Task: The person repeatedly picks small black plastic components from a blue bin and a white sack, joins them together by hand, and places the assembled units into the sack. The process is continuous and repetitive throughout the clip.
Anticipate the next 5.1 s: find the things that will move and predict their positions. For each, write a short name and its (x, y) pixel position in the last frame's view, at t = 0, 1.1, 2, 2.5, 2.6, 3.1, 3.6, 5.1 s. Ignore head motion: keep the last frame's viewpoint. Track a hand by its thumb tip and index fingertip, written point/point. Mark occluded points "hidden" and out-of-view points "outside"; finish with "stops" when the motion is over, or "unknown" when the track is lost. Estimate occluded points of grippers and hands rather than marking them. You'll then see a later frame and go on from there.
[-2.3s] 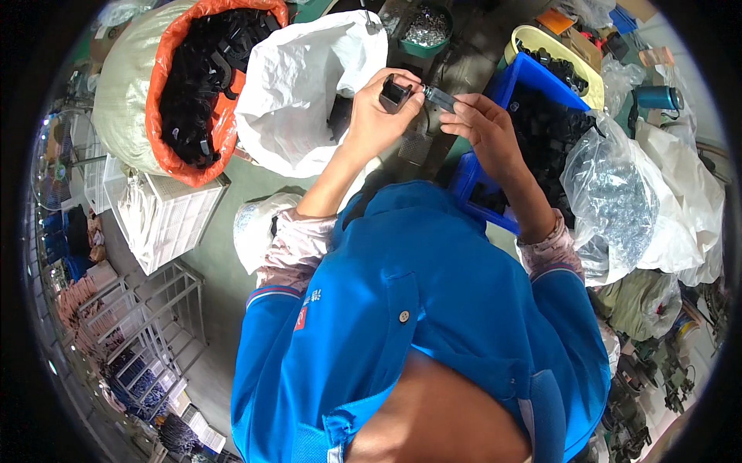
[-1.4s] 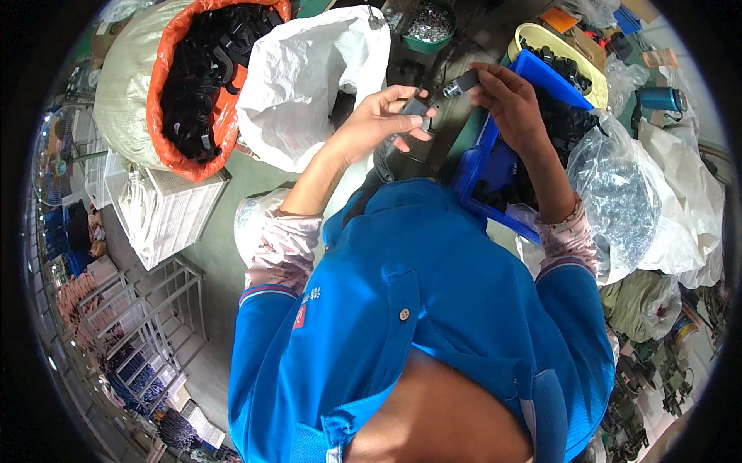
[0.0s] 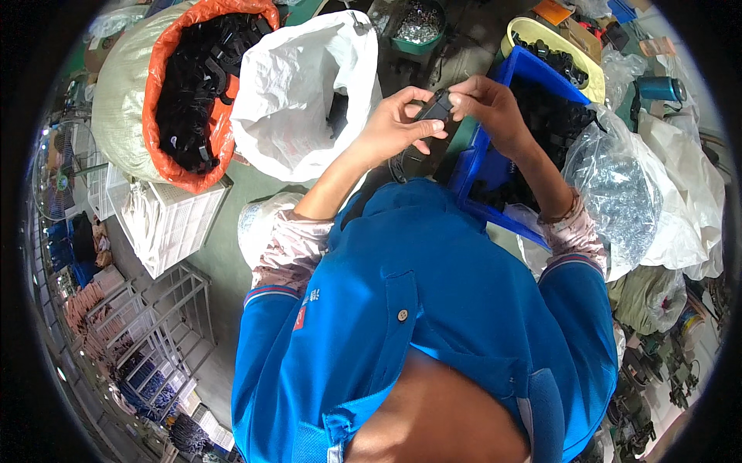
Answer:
black plastic hook-shaped handle: (427, 119) (388, 91) (322, 111) (383, 69) (379, 69) (349, 61) (344, 32) hidden
small black plastic end piece: hidden hidden (544, 40) (474, 46) (443, 54) (394, 48) (385, 28) hidden
left hand: (439, 125)/(437, 105) (404, 85)/(387, 96) (322, 98)/(318, 112) (398, 78)/(379, 86) (391, 80)/(370, 87) (357, 74)/(329, 77) (345, 46)/(330, 41) (260, 61)/(256, 53)
right hand: (455, 99)/(450, 97) (572, 59)/(572, 49) (544, 43)/(548, 45) (492, 48)/(480, 34) (459, 55)/(451, 39) (395, 57)/(390, 39) (384, 42)/(384, 24) (459, 40)/(463, 35)

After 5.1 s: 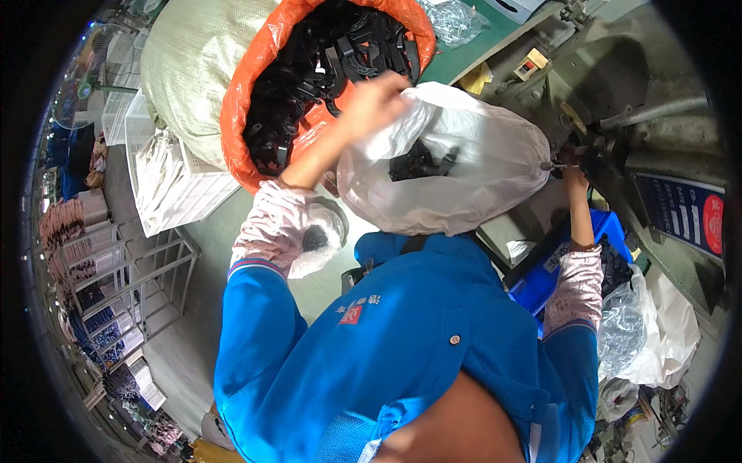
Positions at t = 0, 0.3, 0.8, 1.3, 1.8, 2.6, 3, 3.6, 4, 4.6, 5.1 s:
black plastic hook-shaped handle: hidden hidden (314, 67) (471, 166) (564, 256) (567, 268) (574, 276) (571, 271) (567, 266) (552, 242) (530, 216)
black rectangular plastic insert: hidden hidden hidden (583, 261) (574, 279) (573, 292) (575, 299) (575, 306) (583, 302) (568, 259) (560, 234)
small metal spring: hidden hidden hidden hidden hidden (571, 284) (574, 295) (573, 300) (581, 296) (562, 253) (555, 224)
left hand: (412, 103)/(408, 88) (356, 50)/(337, 40) (312, 53)/(317, 51) (489, 176)/(494, 162) (573, 272)/(573, 262) (568, 287)/(574, 273) (575, 294)/(579, 280) (572, 285)/(574, 272) (566, 286)/(577, 274) (560, 261)/(567, 241) (550, 230)/(550, 219)
right hand: (561, 158)/(565, 154) (563, 173)/(563, 170) (551, 159)/(547, 155) (579, 258)/(585, 252) (564, 290)/(583, 277) (576, 289)/(572, 282) (578, 298)/(572, 291) (571, 305)/(576, 298) (584, 303)/(585, 294) (573, 265)/(574, 251) (567, 246)/(562, 231)

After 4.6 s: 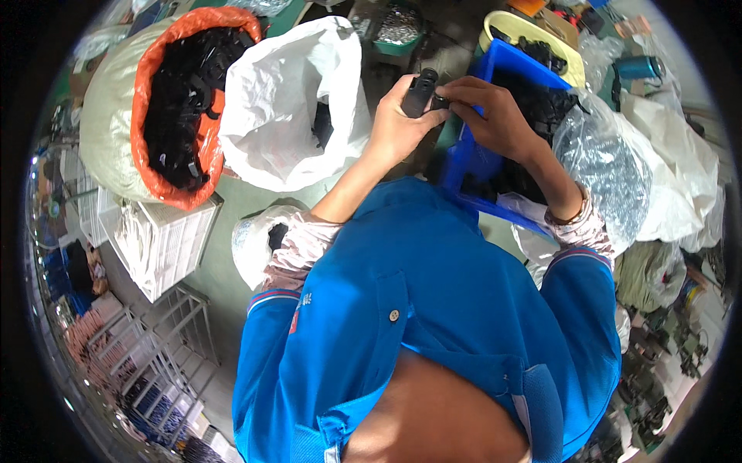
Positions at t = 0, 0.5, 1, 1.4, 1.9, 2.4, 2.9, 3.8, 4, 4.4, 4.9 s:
black plastic hook-shaped handle: (416, 97) (368, 87) (373, 87) (368, 100) (395, 117) (408, 116) (410, 110) (379, 89) (386, 70) (352, 72) (335, 62)
black rectangular plastic insert: (444, 102) (423, 86) (422, 85) (442, 80) (430, 75) (424, 92) hidden hidden hidden hidden hidden
small metal spring: (435, 101) (406, 78) (406, 84) (426, 82) (417, 89) hidden hidden hidden hidden hidden hidden
small black plastic end piece: hidden hidden hidden hidden hidden hidden hidden (511, 25) (471, 32) (391, 55) (368, 47)
left hand: (445, 112)/(436, 87) (400, 86)/(398, 78) (401, 86)/(398, 84) (374, 89)/(384, 83) (402, 123)/(406, 97) (413, 127)/(417, 102) (420, 115)/(413, 91) (388, 102)/(374, 103) (392, 83)/(374, 87) (360, 86)/(341, 89) (335, 75)/(330, 66)
right hand: (458, 105)/(444, 89) (437, 91)/(428, 83) (435, 88)/(428, 77) (458, 75)/(444, 66) (449, 65)/(438, 62) (435, 79)/(428, 75) (433, 91)/(426, 86) (509, 23)/(508, 19) (488, 28)/(477, 18) (400, 57)/(395, 47) (368, 54)/(365, 43)

